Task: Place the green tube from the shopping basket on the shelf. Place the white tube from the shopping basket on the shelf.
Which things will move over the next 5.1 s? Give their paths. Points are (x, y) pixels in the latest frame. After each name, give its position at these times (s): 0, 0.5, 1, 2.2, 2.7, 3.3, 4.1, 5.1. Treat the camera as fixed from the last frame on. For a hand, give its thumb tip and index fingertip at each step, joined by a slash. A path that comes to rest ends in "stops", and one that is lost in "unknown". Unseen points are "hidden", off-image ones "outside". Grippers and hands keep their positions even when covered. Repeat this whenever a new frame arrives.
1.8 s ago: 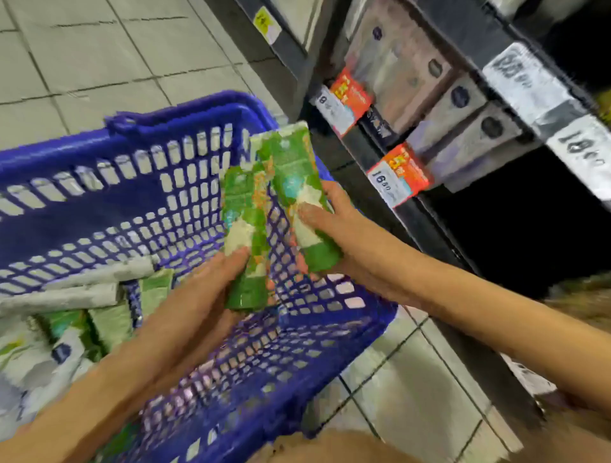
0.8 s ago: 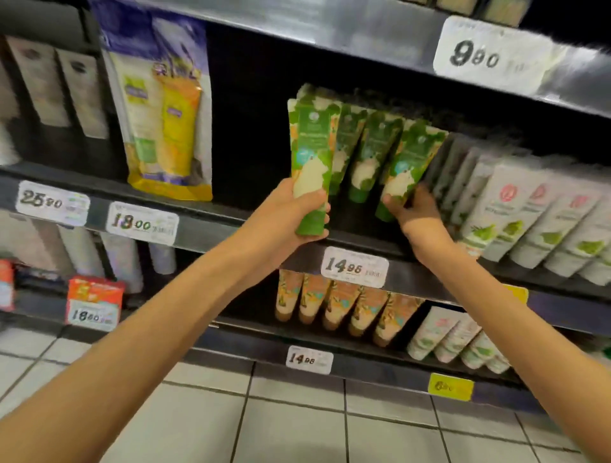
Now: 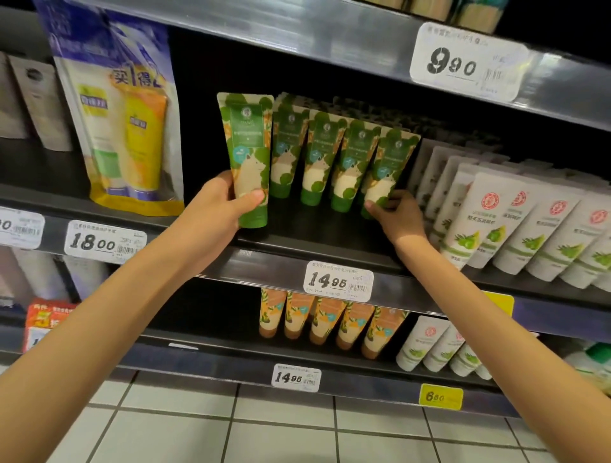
green hand cream tube: (248, 158) (263, 135) (283, 158) (286, 155) hidden hidden hidden hidden
left hand: (264, 185)/(267, 163) (268, 176)/(267, 153) (271, 186)/(271, 166) (247, 188)/(251, 169) outside unknown
right hand: (367, 198)/(388, 192) (255, 191)/(263, 163) (273, 199)/(282, 181) (282, 184)/(296, 179) outside unknown

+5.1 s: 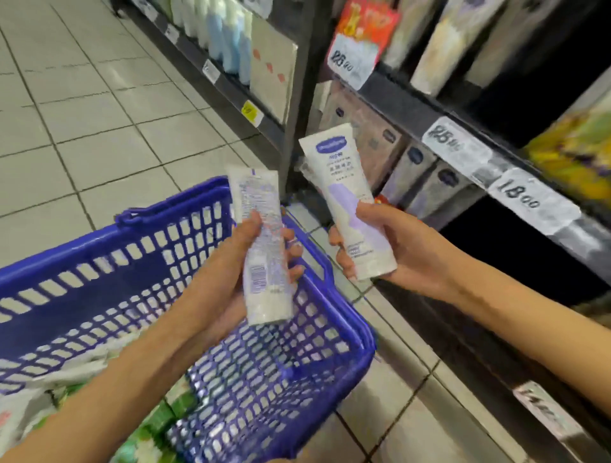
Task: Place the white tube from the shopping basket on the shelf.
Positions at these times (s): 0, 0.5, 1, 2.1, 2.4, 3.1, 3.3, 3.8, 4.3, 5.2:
white and lilac Vaseline tube: (349, 200) outside outside hidden hidden hidden hidden (521, 229) (463, 254) (462, 216)
white and lilac Vaseline tube: (262, 243) (537, 277) outside hidden hidden hidden hidden (413, 129) (375, 234) (373, 243)
right hand: (355, 211)/(331, 221) outside/(584, 212) outside unknown

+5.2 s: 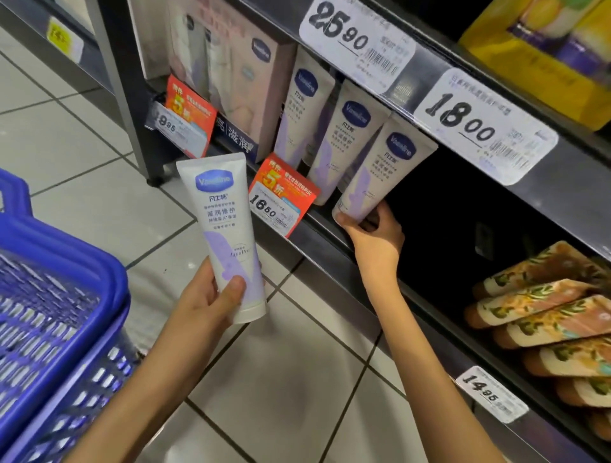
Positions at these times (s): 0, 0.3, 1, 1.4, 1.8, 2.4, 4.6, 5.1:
white and lilac Vaseline tube: (226, 237) (239, 241) (413, 262) (428, 207) (412, 195) hidden hidden hidden
left hand: (243, 280)/(254, 250) (244, 276)/(266, 249) (286, 305)/(304, 295) (261, 308)/(278, 297) (264, 311)/(282, 302) unknown
right hand: (336, 214)/(354, 197) (349, 223)/(376, 199) (364, 297)/(372, 271) (381, 241)/(403, 218) (369, 237)/(388, 217) unknown

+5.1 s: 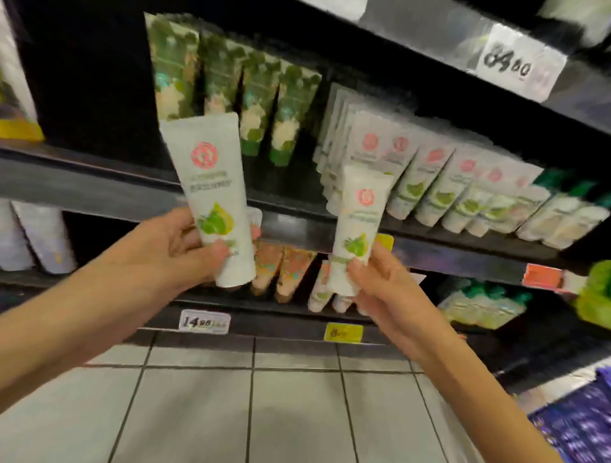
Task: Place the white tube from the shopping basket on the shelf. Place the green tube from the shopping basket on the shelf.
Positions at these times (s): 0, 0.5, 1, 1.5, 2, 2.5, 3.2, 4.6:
white tube with red logo and green fruit: (358, 229) (398, 177) stops
white tube with red logo and green fruit: (214, 199) (329, 180) (323, 166) (357, 203) (429, 203) (429, 191) (430, 187) hidden
left hand: (232, 263)/(244, 221) (337, 224)/(343, 188) (332, 213)/(337, 175) (361, 244)/(361, 212) (384, 250)/(386, 225) (344, 230)/(358, 216) (339, 233)/(353, 221) outside
right hand: (343, 259)/(332, 236) (375, 206)/(386, 188) (371, 211)/(390, 195) (389, 224)/(405, 197) (396, 243)/(412, 214) (406, 216)/(420, 197) (406, 214)/(420, 200) outside

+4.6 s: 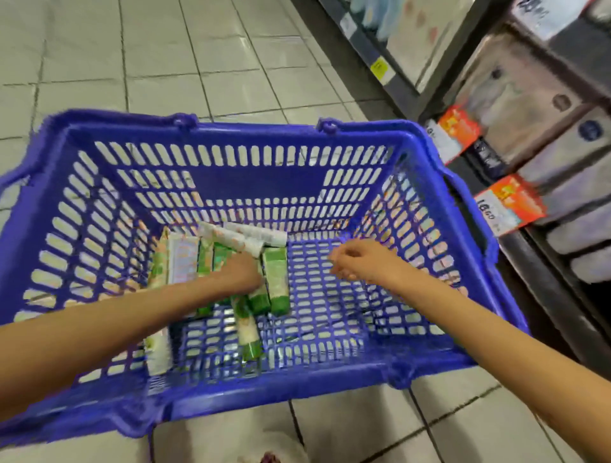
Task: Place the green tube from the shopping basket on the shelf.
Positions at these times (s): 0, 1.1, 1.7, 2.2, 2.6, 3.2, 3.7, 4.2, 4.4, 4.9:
green hand cream tube: (276, 279) (412, 240) outside hidden hidden outside outside outside hidden hidden
green hand cream tube: (256, 286) (361, 240) hidden hidden hidden outside outside outside outside outside
left hand: (264, 275)/(253, 272) (374, 224)/(382, 233) unknown
right hand: (335, 258)/(331, 271) (389, 267)/(397, 265) outside unknown

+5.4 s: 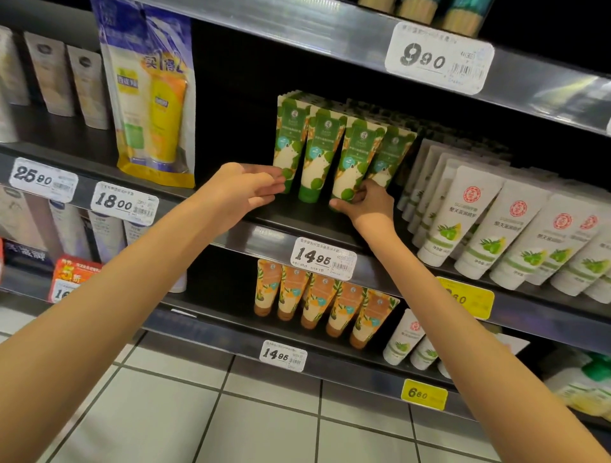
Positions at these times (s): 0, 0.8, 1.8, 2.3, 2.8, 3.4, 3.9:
green hand cream tube: hidden hidden outside outside (219, 183) (393, 175) (387, 174)
green hand cream tube: hidden hidden outside outside (199, 165) (222, 149) (234, 153)
left hand: (273, 178)/(281, 171) outside outside unknown
right hand: (329, 201)/(349, 193) outside outside outside (241, 214)/(234, 215) (368, 197)/(384, 191) (367, 206)/(384, 198)

